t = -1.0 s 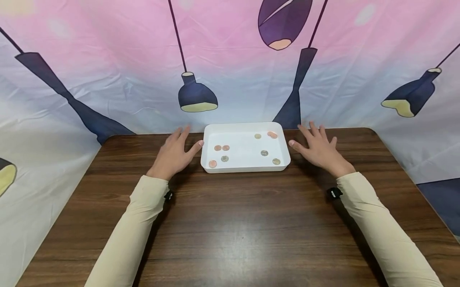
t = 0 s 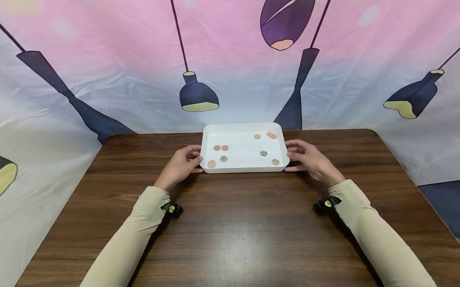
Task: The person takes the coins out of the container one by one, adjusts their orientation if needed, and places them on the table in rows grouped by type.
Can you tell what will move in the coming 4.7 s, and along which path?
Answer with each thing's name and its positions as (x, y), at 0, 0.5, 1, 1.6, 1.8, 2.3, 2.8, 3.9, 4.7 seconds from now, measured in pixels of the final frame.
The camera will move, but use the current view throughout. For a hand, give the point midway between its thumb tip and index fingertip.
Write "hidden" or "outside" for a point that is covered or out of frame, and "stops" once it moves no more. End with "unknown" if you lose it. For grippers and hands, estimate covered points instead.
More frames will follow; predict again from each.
silver coin: (224, 159) (224, 159) (224, 159) (224, 159) (225, 159) (226, 159) (225, 157) (223, 153) (201, 162)
left hand: (197, 152) (194, 148) (210, 150) (221, 156) (221, 157) (219, 159) (219, 158) (218, 154) (196, 163)

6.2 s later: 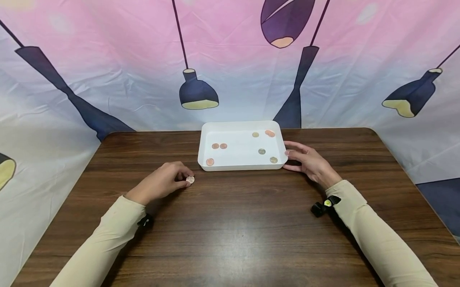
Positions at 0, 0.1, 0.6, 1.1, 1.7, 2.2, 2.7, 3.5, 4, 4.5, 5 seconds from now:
copper penny: (224, 146) (224, 146) (224, 146) (224, 146) (224, 146) (225, 146) (223, 145) (222, 148) (217, 153) (206, 153) (191, 169)
left hand: (185, 181) (185, 181) (187, 176) (204, 146) (218, 144) (219, 147) (219, 144) (217, 148) (211, 154) (204, 161) (186, 171)

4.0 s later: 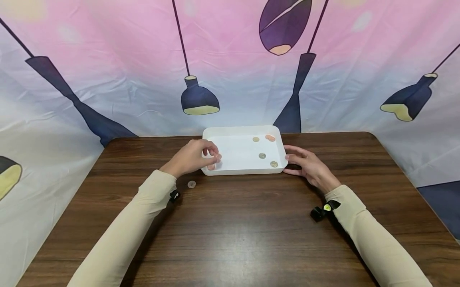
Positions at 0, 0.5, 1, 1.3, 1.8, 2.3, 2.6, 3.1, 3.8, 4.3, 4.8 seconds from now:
copper penny: (218, 157) (207, 157) (192, 173) (186, 184) (186, 204) (186, 208) stops
copper penny: (211, 167) (211, 167) (211, 167) (211, 167) (211, 167) (211, 167) (211, 167) (211, 167) (211, 167) (214, 164) (224, 161)
left hand: (213, 158) (205, 164) (188, 174) (181, 187) (179, 206) (180, 211) (181, 211) (185, 200) (208, 165) (207, 165) (219, 162)

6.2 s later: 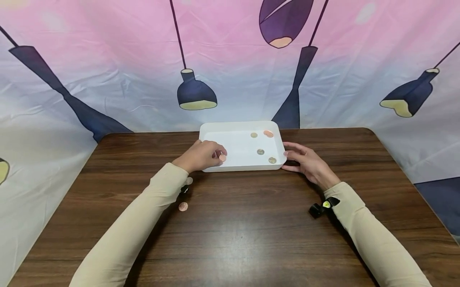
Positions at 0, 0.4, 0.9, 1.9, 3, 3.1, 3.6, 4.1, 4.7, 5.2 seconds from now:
copper penny: (223, 157) (222, 155) (215, 162) (210, 204) stops
silver coin: hidden hidden hidden (209, 158) (209, 158) (209, 158) (209, 158) (209, 158) (217, 158) (223, 158)
left hand: (218, 158) (217, 157) (210, 165) (204, 207) (207, 208) (208, 207) (207, 190) (204, 155) (204, 160) (218, 160)

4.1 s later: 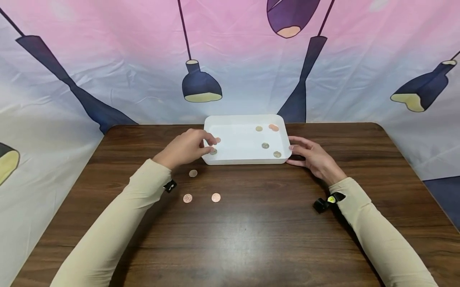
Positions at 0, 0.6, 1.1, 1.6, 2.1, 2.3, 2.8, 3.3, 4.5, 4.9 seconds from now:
silver coin: (213, 151) (221, 151) (227, 152) (231, 152) (230, 151) (231, 151) (232, 152) (229, 151) (208, 168) (211, 172)
left hand: (209, 149) (208, 153) (222, 154) (227, 152) (226, 153) (226, 152) (227, 153) (225, 150) (202, 171) (206, 175)

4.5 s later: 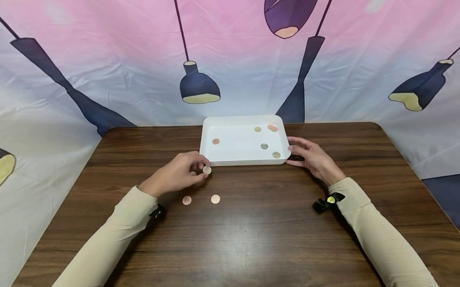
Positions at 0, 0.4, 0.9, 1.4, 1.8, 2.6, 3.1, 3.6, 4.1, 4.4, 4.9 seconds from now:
silver coin: (207, 170) (210, 174) (214, 176) stops
left hand: (201, 172) (204, 177) (206, 178) (209, 176) (210, 176) (193, 140) (195, 139) (195, 140) stops
right hand: (282, 142) (282, 142) (282, 142) (282, 142) (282, 142) (282, 143) (282, 143) (282, 143) (284, 140) (279, 131) (265, 130)

